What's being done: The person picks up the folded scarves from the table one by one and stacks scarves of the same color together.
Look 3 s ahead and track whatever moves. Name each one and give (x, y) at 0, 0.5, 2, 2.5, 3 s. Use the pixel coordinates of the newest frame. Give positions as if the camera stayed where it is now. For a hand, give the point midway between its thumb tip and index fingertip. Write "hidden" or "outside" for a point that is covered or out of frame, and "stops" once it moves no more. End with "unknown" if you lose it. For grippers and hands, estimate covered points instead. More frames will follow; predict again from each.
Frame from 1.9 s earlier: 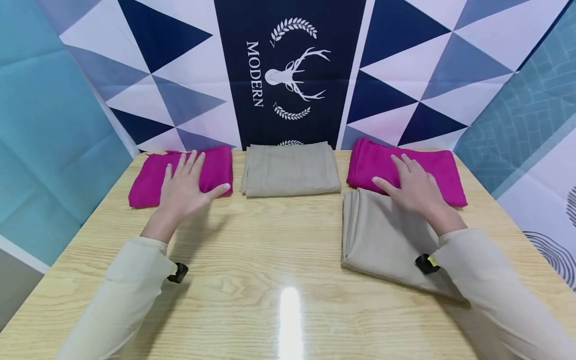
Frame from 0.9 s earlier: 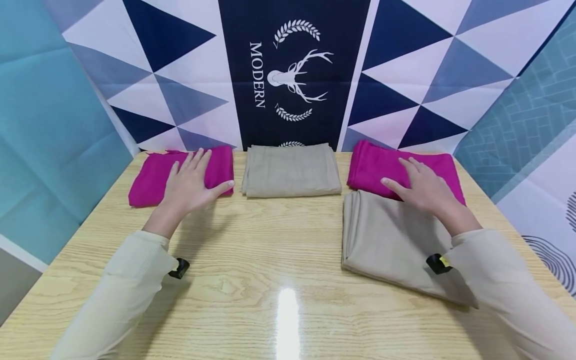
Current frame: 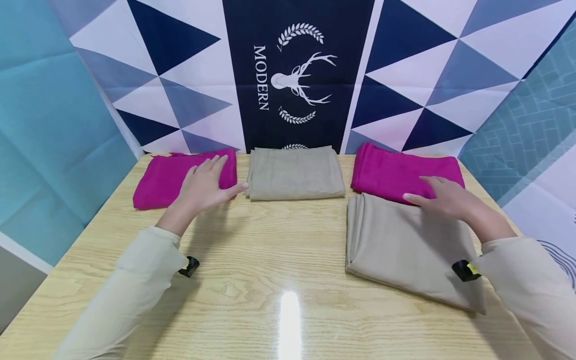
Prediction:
left hand: (244, 170) (254, 172) (311, 189) (332, 200) (353, 217)
right hand: (421, 186) (443, 200) unknown

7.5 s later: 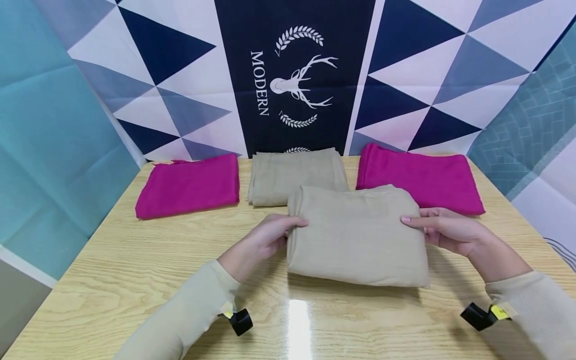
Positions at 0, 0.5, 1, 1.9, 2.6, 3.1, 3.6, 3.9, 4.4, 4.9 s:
folded beige scarf: (356, 236) (355, 234) (348, 231) (333, 223) (315, 224) (301, 226) (285, 229) (277, 232) (262, 239) (248, 243)
left hand: (318, 224) (315, 223) (307, 221) (291, 212) (275, 214) (263, 218) (248, 219) (243, 222) (228, 226) (213, 231)

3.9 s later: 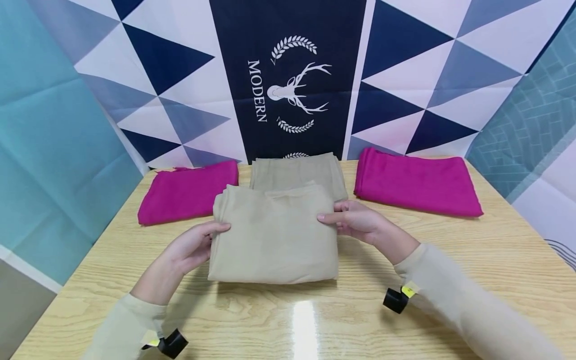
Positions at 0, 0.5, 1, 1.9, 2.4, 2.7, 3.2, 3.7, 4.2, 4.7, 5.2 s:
folded beige scarf: (274, 234) (259, 241) (246, 245) (233, 249) (229, 249) (223, 249) (222, 251) (228, 253) stops
left hand: (240, 224) (226, 229) (212, 234) (200, 239) unknown
right hand: (328, 218) (314, 226) (302, 231) (289, 235) (284, 234) (279, 234) (282, 236) (297, 230) (321, 221) (336, 211) (340, 197)

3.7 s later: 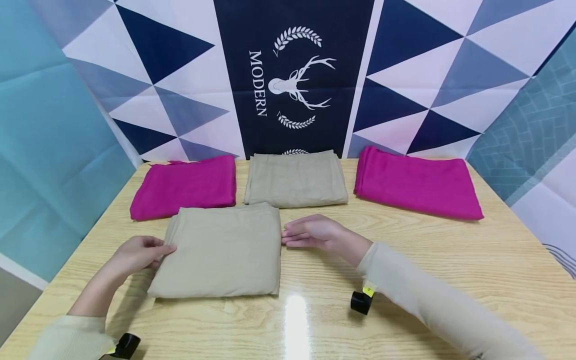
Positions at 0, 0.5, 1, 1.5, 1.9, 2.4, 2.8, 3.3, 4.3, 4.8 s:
left hand: (179, 247) (184, 227) (206, 196) (234, 164) (247, 162) (255, 159) (256, 162) (256, 165) (261, 173) (264, 170)
right hand: (296, 230) (321, 221) (337, 211) (342, 196) (343, 182) (344, 170) (350, 163) (349, 163) (347, 167) (340, 169)

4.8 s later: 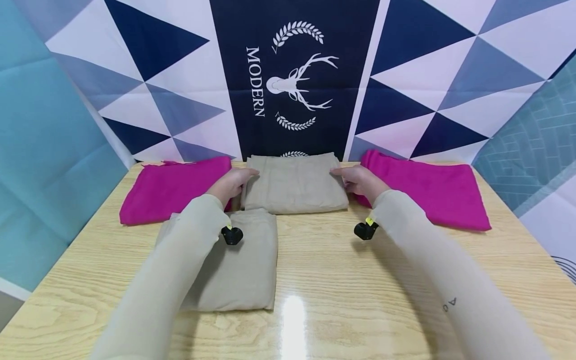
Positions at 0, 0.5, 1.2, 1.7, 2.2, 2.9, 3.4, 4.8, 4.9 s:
left hand: (261, 172) (271, 174) (278, 180) (270, 176) (266, 178) (271, 178) (261, 174) (267, 166) (267, 167)
right hand: (341, 173) (339, 173) (337, 174) (336, 175) (343, 175) (345, 174) (343, 172) (355, 163) (355, 163)

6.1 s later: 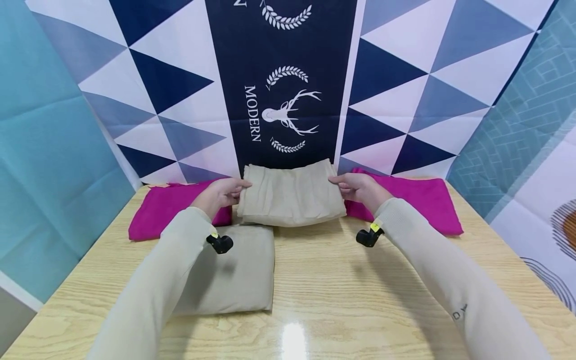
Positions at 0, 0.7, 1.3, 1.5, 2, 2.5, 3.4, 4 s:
folded beige scarf: (291, 195) (289, 196) (283, 193) (280, 194) (270, 194) (259, 196) (240, 198) (220, 206)
left hand: (261, 185) (257, 184) (249, 179) (247, 179) (238, 178) (226, 180) (205, 181) (183, 189)
right hand: (339, 180) (338, 181) (334, 177) (331, 177) (326, 177) (317, 180) (301, 183) (282, 190)

